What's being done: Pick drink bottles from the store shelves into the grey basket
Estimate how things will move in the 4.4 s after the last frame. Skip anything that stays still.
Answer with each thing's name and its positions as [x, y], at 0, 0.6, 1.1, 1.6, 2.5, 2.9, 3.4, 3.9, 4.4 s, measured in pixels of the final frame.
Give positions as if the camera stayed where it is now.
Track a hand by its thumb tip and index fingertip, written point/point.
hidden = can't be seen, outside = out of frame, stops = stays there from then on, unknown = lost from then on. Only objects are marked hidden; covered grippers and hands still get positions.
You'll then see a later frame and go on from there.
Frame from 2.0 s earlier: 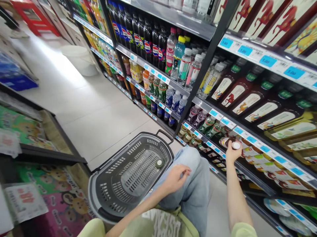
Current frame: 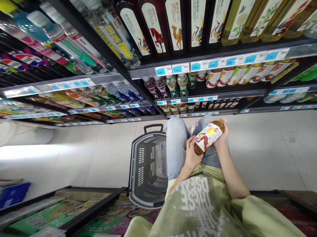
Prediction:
amber tea bottle with white label: [209, 137] [209, 138] [212, 137] [210, 136] [198, 161] [178, 183] [163, 191] [147, 173] [165, 161]
left hand: [202, 151]/[197, 138] [206, 152]/[197, 139] [209, 155]/[199, 138] [208, 150]/[199, 142] [185, 161]/[187, 151] [163, 162]/[164, 162] [139, 181]/[139, 188] [144, 169]/[141, 174] [167, 160]/[164, 158]
right hand: [224, 121]/[218, 122] [226, 124]/[219, 122] [227, 123]/[219, 122] [227, 123]/[219, 122] [205, 138]/[199, 138] [161, 169]/[161, 165] [166, 174]/[163, 172] [170, 173]/[168, 172] [168, 168]/[167, 171]

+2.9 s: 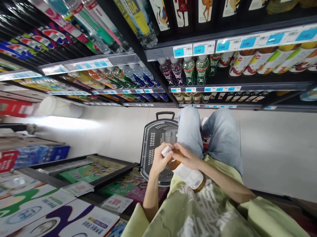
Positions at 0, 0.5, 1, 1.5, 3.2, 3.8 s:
amber tea bottle with white label: [186, 172] [170, 176] [156, 156] [173, 147] hidden [175, 143]
left hand: [173, 150]/[173, 149] [149, 163]/[149, 168] [154, 152]/[151, 156] [175, 147]/[172, 145] [178, 141]/[180, 138] [203, 110]/[199, 106]
right hand: [170, 156]/[170, 152] [175, 161]/[171, 158] [178, 160]/[176, 159] [177, 156]/[175, 158] [181, 152]/[177, 152] [206, 129]/[205, 133]

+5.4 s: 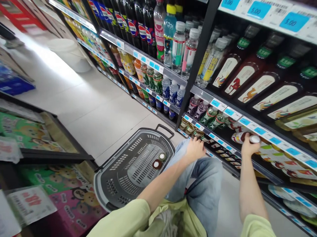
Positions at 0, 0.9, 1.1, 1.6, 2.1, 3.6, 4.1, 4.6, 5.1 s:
amber tea bottle with white label: [244, 138] [219, 179] [213, 184] [215, 190] [214, 188] [217, 183] stops
left hand: [204, 148]/[201, 147] [210, 172]/[208, 165] [200, 191]/[207, 172] [205, 177]/[203, 184] [202, 174]/[201, 178] [209, 192]/[204, 172] [207, 192]/[205, 171] [210, 186]/[204, 183] [208, 177]/[204, 185]
right hand: [248, 133]/[252, 134] [235, 182]/[230, 180] [233, 184]/[227, 181] [243, 188]/[235, 188] [238, 184]/[234, 185] [240, 184]/[234, 183] [241, 185]/[235, 184] [243, 191]/[236, 185] [242, 187]/[234, 183]

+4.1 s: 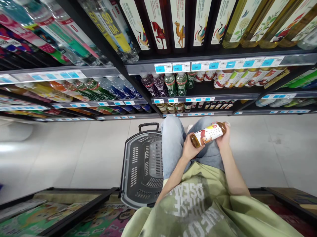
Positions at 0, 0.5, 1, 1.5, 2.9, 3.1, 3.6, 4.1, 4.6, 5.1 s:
amber tea bottle with white label: [208, 135] [210, 136] [209, 136] [209, 135] [209, 138] [209, 151] [161, 190] [142, 169] [161, 167] [166, 163]
left hand: [204, 147]/[194, 134] [202, 142]/[199, 142] [198, 137]/[201, 143] [204, 148]/[195, 133] [202, 145]/[198, 142] [193, 158]/[192, 159] [158, 184]/[153, 172] [133, 171]/[129, 176] [160, 166]/[157, 166] [162, 157]/[163, 159]
right hand: [225, 122]/[221, 124] [228, 125]/[222, 125] [226, 123]/[220, 124] [226, 123]/[220, 124] [220, 127]/[219, 124] [217, 136]/[213, 132] [145, 214]/[146, 179] [162, 169]/[157, 164] [164, 165]/[164, 167] [164, 164]/[165, 167]

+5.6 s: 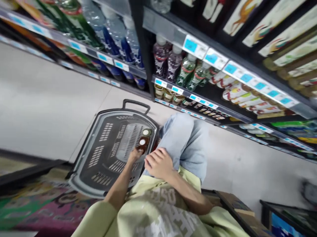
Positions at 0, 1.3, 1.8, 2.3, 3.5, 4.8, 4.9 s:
amber tea bottle with white label: hidden hidden hidden hidden [200, 150] [203, 158] [203, 158]

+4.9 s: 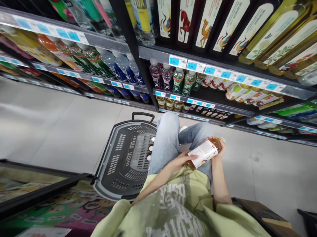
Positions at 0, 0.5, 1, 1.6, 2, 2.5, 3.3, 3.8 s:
amber tea bottle with white label: [204, 152] [201, 149] [201, 147] [200, 147] [194, 143] [191, 151] [125, 218] [138, 196]
left hand: [198, 157]/[198, 154] [196, 160]/[193, 147] [196, 156]/[192, 143] [197, 161]/[193, 147] [193, 158]/[198, 153] [194, 163]/[189, 144] [137, 234]/[138, 206] [145, 207]/[146, 184]
right hand: [220, 140]/[215, 139] [217, 136]/[212, 136] [218, 135]/[213, 136] [215, 134]/[210, 135] [200, 134]/[201, 136] [189, 150]/[192, 147] [125, 217]/[104, 218] [132, 203]/[120, 197]

